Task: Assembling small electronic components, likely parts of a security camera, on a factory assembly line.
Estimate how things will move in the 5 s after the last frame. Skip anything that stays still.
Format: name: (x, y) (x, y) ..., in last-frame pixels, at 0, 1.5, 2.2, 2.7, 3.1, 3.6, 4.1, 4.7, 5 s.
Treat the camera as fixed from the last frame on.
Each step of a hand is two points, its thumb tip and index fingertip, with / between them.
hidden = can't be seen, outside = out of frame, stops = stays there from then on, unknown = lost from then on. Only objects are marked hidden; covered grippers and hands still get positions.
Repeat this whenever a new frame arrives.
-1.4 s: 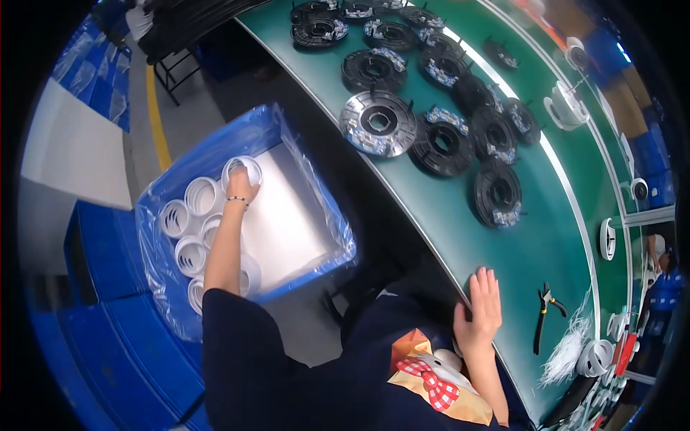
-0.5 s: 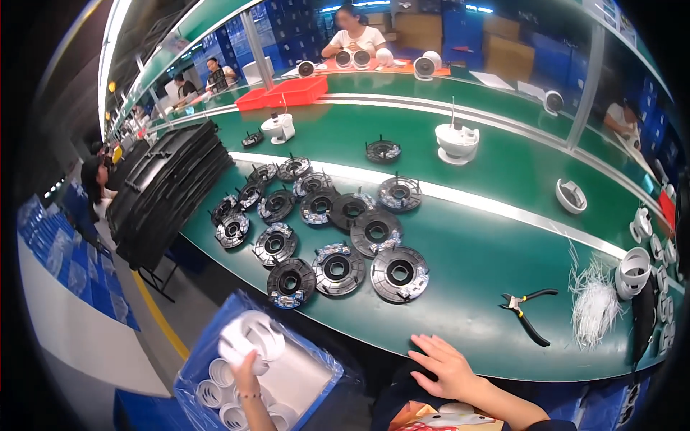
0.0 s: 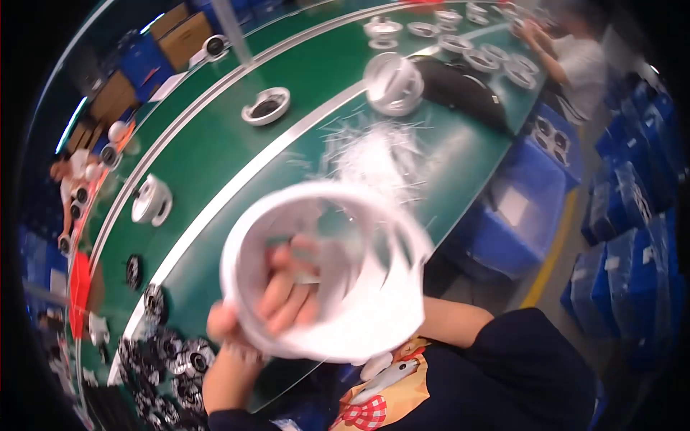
stack of white plastic rings: (327, 269) (451, 104) stops
stack of white plastic rings: outside outside outside (186, 298) (292, 88) (296, 110) stops
black and yellow cutting pliers: (278, 279) (278, 279) (278, 279) (278, 279) (278, 279) (278, 279) (278, 279) (278, 279) (292, 269)
black disc with circuit board: (134, 270) (134, 270) (134, 270) (134, 270) (134, 270) (134, 270) (173, 248) (168, 303) (168, 303)
left hand: (216, 313)/(284, 243) outside outside (158, 313)/(163, 283) (249, 98)/(280, 91) (263, 123)/(263, 123) (184, 250)/(178, 232) outside/(192, 430) (140, 283)/(139, 265)
right hand: (374, 265)/(293, 247) (301, 383)/(251, 378) (317, 394)/(276, 371) (305, 267)/(300, 194) (332, 57)/(298, 79) (336, 79)/(357, 73) (301, 181)/(290, 105) (280, 267)/(233, 221) (333, 273)/(286, 248)

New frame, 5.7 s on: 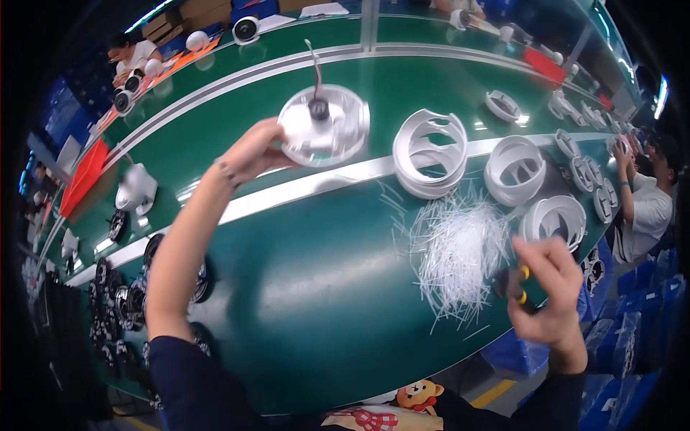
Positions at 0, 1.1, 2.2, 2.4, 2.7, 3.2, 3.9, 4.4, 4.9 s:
black and yellow cutting pliers: (520, 286) (348, 247) (407, 364) (408, 352) (412, 338) (433, 341) (376, 293) (366, 297) (389, 409)
white camera base with wires: (323, 126) (312, 286) (307, 141) (292, 115) (328, 106) stops
white camera base with wires: (136, 190) (136, 190) (136, 190) (136, 190) (187, 150) (210, 174) (306, 327) (307, 324) (294, 325)
left hand: (294, 136)/(307, 127) (297, 256)/(306, 252) (268, 153)/(276, 158) (239, 119)/(241, 134) (180, 153)/(196, 160) (211, 190)/(227, 189) (297, 297)/(288, 276) (314, 301)/(309, 300) (350, 219)/(355, 173)
right hand: (518, 292)/(515, 241) (392, 243)/(384, 235) (423, 369)/(391, 348) (423, 359)/(390, 338) (422, 353)/(392, 333) (442, 355)/(413, 332) (420, 303)/(396, 271) (413, 303)/(401, 283) (424, 407)/(384, 374)

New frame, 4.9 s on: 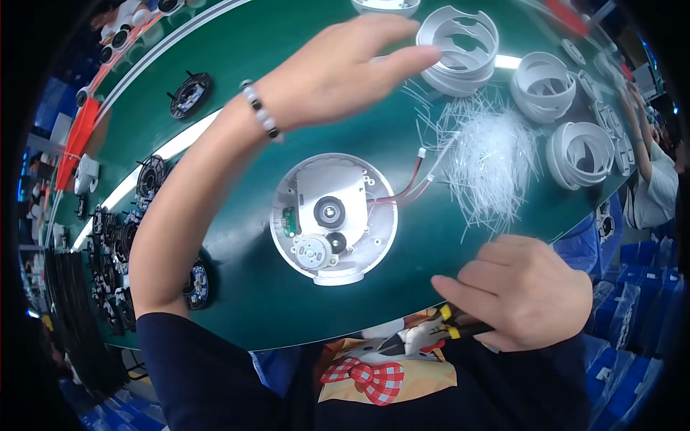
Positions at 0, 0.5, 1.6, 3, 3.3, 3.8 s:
black and yellow cutting pliers: (437, 331) (440, 299) (396, 274) (350, 152) (355, 142) (365, 148)
black disc with circuit board: (190, 96) (190, 96) (159, 101) hidden hidden hidden
white camera base with wires: (333, 219) (292, 81) (269, 38) stops
left hand: (426, 69)/(426, 31) (270, 73)/(286, 77) (148, 111)/(150, 110) (249, 384)/(244, 390) (234, 403)/(238, 404) (258, 377)/(247, 382)
right hand: (483, 326)/(447, 280) (468, 307)/(435, 270) (413, 280)/(390, 258) (363, 159)/(341, 139) (368, 151)/(349, 130) (371, 155)/(353, 137)

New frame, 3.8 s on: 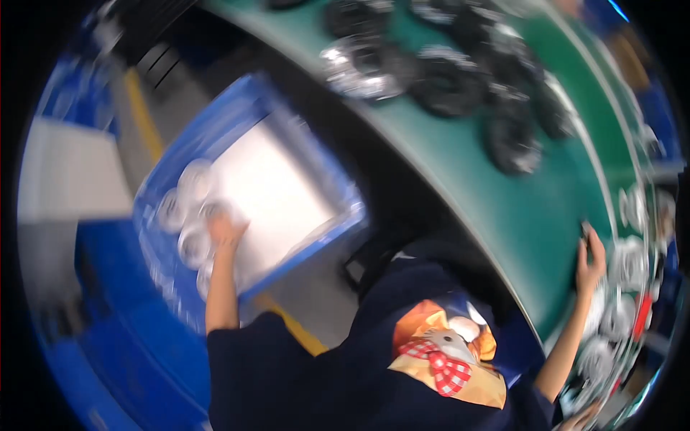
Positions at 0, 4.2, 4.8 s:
stack of white plastic rings: (220, 217) (621, 216) (621, 216)
black and yellow cutting pliers: (585, 237) (559, 234) (638, 257)
right hand: (583, 242)/(589, 229) (551, 272)/(568, 233) (631, 256)/(636, 248)

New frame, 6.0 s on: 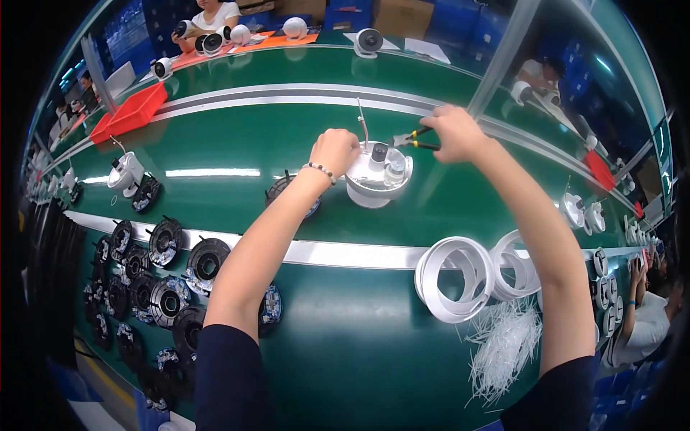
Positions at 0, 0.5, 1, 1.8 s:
black and yellow cutting pliers: (413, 139) (404, 147) (425, 148) (615, 337)
left hand: (356, 157)/(357, 147) (382, 143)/(378, 141) (402, 141)/(395, 139) (523, 299)/(526, 274)
right hand: (443, 148)/(429, 126) (432, 157)/(419, 134) (451, 159)/(440, 140) (592, 340)/(611, 291)

